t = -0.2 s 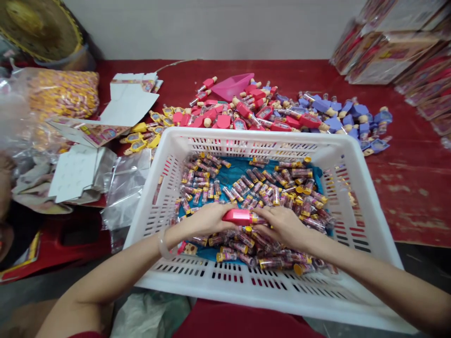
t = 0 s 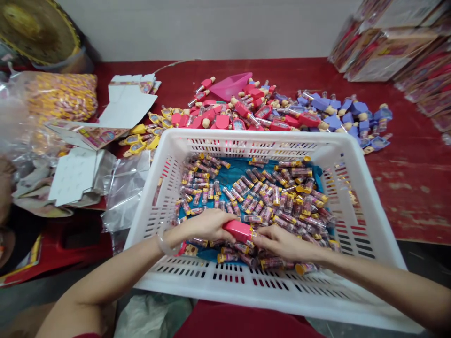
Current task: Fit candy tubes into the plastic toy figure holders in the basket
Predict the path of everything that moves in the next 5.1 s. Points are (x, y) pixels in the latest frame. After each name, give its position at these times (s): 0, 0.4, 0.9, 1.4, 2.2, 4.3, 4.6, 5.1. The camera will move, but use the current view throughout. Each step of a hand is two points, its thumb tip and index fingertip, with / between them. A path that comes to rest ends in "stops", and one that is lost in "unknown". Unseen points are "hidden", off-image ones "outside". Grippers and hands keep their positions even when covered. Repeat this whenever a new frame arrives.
red toy figure holder with candy tube: (239, 230) (241, 226) (243, 222) (248, 235) (248, 222) (254, 225) (246, 225) (245, 226)
left hand: (235, 237)/(237, 226) (238, 234)/(236, 226) (235, 237)/(239, 216) (238, 241)/(247, 229) (237, 234)/(243, 220) (239, 230)/(246, 216) (241, 239)/(238, 239) (243, 234)/(242, 235)
right hand: (253, 235)/(259, 245) (258, 230)/(260, 229) (269, 214)/(265, 216) (272, 235)/(268, 234) (276, 219)/(268, 213) (271, 228)/(269, 228) (274, 212)/(264, 208) (274, 217)/(264, 213)

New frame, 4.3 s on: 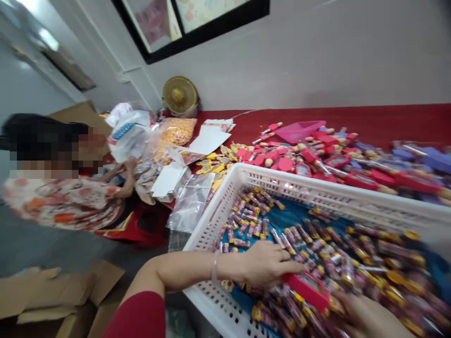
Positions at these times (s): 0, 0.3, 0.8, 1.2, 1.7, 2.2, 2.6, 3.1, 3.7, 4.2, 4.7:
red toy figure holder with candy tube: (309, 290) (298, 283) (297, 284) (297, 281) (298, 270) (301, 257) (298, 263) (301, 262) (299, 259) (303, 267) (302, 264)
left hand: (289, 285)/(300, 272) (291, 296)/(285, 296) (295, 292)/(291, 293) (296, 281)/(291, 287) (290, 277)/(282, 262) (281, 256)/(289, 240) (282, 266)/(293, 254) (291, 273)/(295, 261) (286, 268)/(292, 251) (296, 280)/(300, 263) (292, 254)/(287, 267)
right hand: (335, 309)/(331, 307) (344, 288)/(327, 274) (343, 295)/(326, 281) (339, 291)/(323, 276) (341, 300)/(325, 274) (344, 269)/(333, 273) (339, 270)/(332, 278) (341, 268)/(338, 291) (343, 276)/(329, 264) (349, 284)/(332, 271) (349, 282)/(332, 262)

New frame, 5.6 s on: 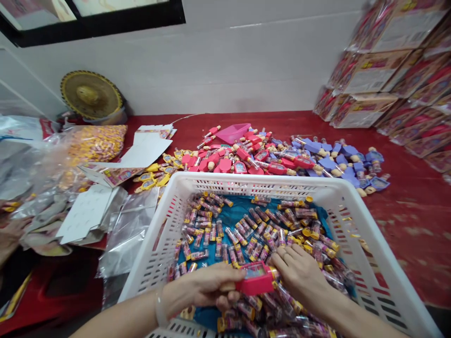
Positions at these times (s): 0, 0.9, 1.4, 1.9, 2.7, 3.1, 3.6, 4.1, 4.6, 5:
red toy figure holder with candy tube: (255, 279) (255, 283) (259, 287) (261, 288) (257, 276) (256, 276) (253, 280) (251, 278) (254, 279) (255, 276)
left hand: (248, 271)/(240, 296) (243, 293)/(247, 276) (244, 293)/(249, 281) (246, 299)/(251, 287) (248, 286)/(249, 282) (249, 278)/(250, 285) (249, 294)/(250, 285) (241, 295)/(245, 266) (242, 298)/(250, 266) (243, 289)/(249, 260)
right hand: (281, 267)/(273, 267) (282, 298)/(277, 295) (284, 300)/(279, 297) (282, 299)/(280, 295) (279, 264)/(274, 264) (277, 265)/(275, 269) (277, 270)/(274, 270) (273, 275)/(268, 271) (276, 277)/(269, 273) (276, 278)/(271, 276)

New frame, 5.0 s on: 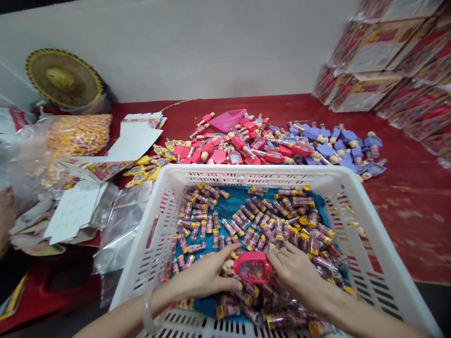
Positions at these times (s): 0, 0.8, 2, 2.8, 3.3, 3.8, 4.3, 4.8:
red toy figure holder with candy tube: (252, 268) (254, 275) (253, 274) (254, 273) (251, 269) (252, 276) stops
left hand: (240, 282)/(246, 253) (237, 276)/(245, 264) (238, 282)/(250, 257) (245, 288)/(246, 277) (244, 266)/(242, 282) (246, 294)/(248, 274) (243, 300)/(247, 275) (242, 295)/(246, 274)
right hand: (273, 267)/(267, 266) (275, 282)/(270, 278) unknown

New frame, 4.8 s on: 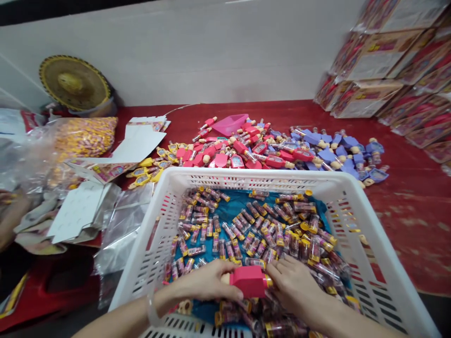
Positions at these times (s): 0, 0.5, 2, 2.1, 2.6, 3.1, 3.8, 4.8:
left hand: (241, 300)/(246, 279) (239, 302)/(243, 285) (236, 280)/(247, 255) (237, 294)/(244, 254) (236, 303)/(237, 283) (230, 294)/(238, 274) (233, 294)/(245, 274) (231, 274)/(244, 258)
right hand: (275, 283)/(268, 277) (277, 288)/(268, 282) (273, 302)/(268, 294) (274, 292)/(266, 283) (271, 278)/(264, 274) (269, 289)/(264, 284) (272, 297)/(264, 287) (268, 298)/(265, 292)

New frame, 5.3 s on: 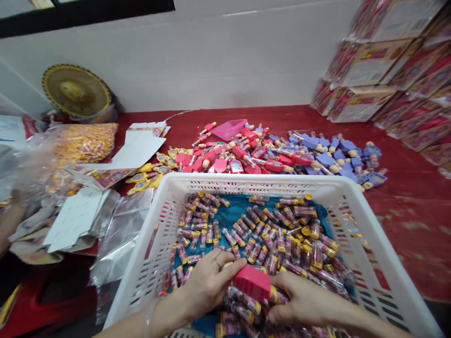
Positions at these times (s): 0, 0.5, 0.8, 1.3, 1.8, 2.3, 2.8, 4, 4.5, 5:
red toy figure holder with candy tube: (252, 283) (251, 280) (252, 280) (253, 278) (256, 281) (253, 286) (242, 280) (248, 249) (240, 253) (242, 256)
left hand: (229, 275)/(245, 260) (231, 275)/(245, 259) (236, 286)/(247, 271) (236, 282)/(249, 265) (238, 286)/(248, 273) (244, 309)/(253, 288) (241, 311)/(245, 269) (242, 256)/(250, 234) (241, 273)/(237, 257) (242, 277)/(243, 259)
right hand: (275, 309)/(273, 302) (273, 306)/(270, 298) (275, 290)/(269, 286) (275, 288)/(270, 283) (275, 295)/(273, 290) (272, 286)/(266, 282) (269, 271)/(263, 268) (278, 266)/(269, 253) (265, 254)/(257, 246) (277, 265)/(267, 251)

